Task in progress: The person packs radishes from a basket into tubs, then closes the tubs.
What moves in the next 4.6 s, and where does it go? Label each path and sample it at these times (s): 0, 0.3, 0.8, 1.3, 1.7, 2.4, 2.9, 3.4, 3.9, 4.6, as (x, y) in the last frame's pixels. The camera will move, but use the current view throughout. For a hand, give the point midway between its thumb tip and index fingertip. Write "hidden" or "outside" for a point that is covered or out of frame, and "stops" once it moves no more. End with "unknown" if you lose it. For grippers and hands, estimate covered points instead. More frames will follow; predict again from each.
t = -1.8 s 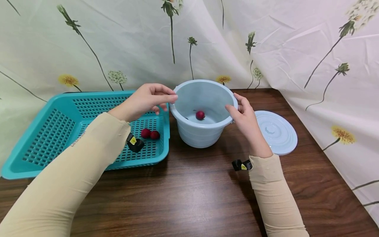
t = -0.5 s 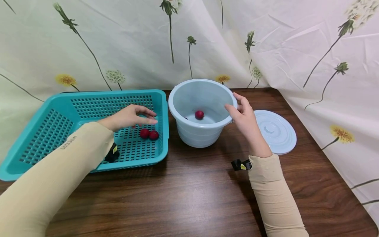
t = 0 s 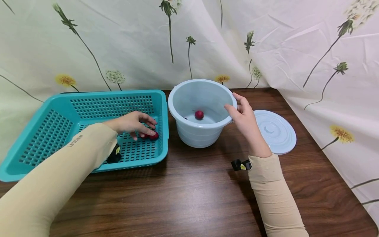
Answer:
red radish: (155, 136) (155, 135) (154, 135) (154, 135) (154, 133) (155, 121) (157, 110) (167, 104) (179, 98) (199, 94)
left hand: (149, 128) (149, 131) (148, 134) (147, 134) (149, 132) (148, 121) (150, 110) (160, 104) (171, 98) (190, 94)

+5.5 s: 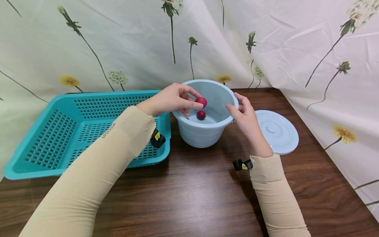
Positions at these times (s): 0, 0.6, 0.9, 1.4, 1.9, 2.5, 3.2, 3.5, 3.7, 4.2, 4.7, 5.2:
red radish: (201, 102) (196, 114) (194, 119) stops
left hand: (194, 103) (193, 103) (193, 103) (190, 97) (174, 94) (158, 101) (147, 115) (145, 123) (145, 125) (144, 128) (144, 133) (144, 136)

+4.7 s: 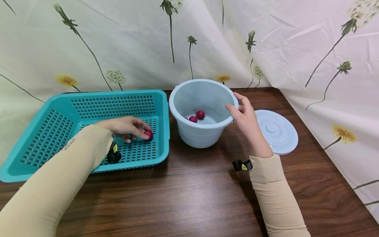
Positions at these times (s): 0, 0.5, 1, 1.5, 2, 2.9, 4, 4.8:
red radish: (148, 135) (149, 136) (151, 136) (152, 136) (153, 133) (154, 126) (158, 112) (170, 101)
left hand: (143, 134) (142, 136) (143, 136) (145, 137) (145, 134) (147, 127) (151, 113) (165, 103)

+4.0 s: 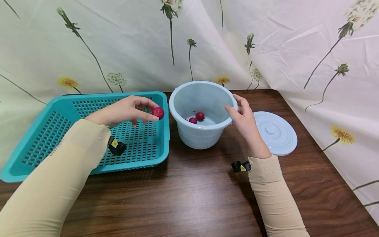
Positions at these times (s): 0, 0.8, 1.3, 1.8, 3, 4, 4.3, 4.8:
red radish: (158, 113) (170, 103) (184, 97) (192, 94) (199, 110) hidden hidden hidden
left hand: (151, 115) (165, 104) (177, 98) (185, 94) (188, 97) (179, 92) (169, 91) (160, 92)
right hand: (222, 100) (222, 100) (222, 100) (222, 100) (224, 98) (236, 99) (243, 98) (254, 101)

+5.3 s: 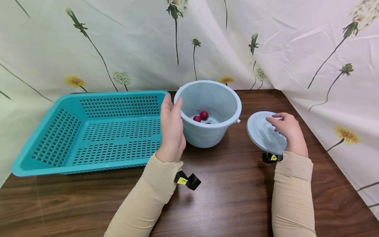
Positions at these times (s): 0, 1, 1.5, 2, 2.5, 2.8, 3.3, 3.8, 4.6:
light blue round lid: (272, 132) (270, 131) (267, 131) (266, 130) (265, 131) (265, 131) (268, 131) (268, 131) (265, 132)
left hand: (165, 95) (170, 100) (169, 101) (170, 102) (168, 102) (181, 100) (253, 128) (240, 119) (233, 120)
right hand: (262, 117) (268, 132) (263, 130) (260, 129) (260, 129) (265, 120) (280, 113) (287, 114) (284, 116)

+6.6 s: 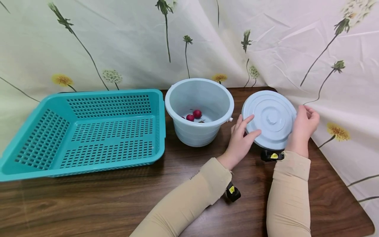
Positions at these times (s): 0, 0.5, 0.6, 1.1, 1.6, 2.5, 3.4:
light blue round lid: (269, 120) (279, 111) (279, 109) (271, 99) (248, 91) (206, 88) (201, 97)
left hand: (249, 122) (258, 125) (259, 123) (241, 106) (211, 89) (165, 76) (154, 77)
right hand: (295, 105) (309, 95) (310, 94) (309, 86) (285, 83) (240, 87) (234, 90)

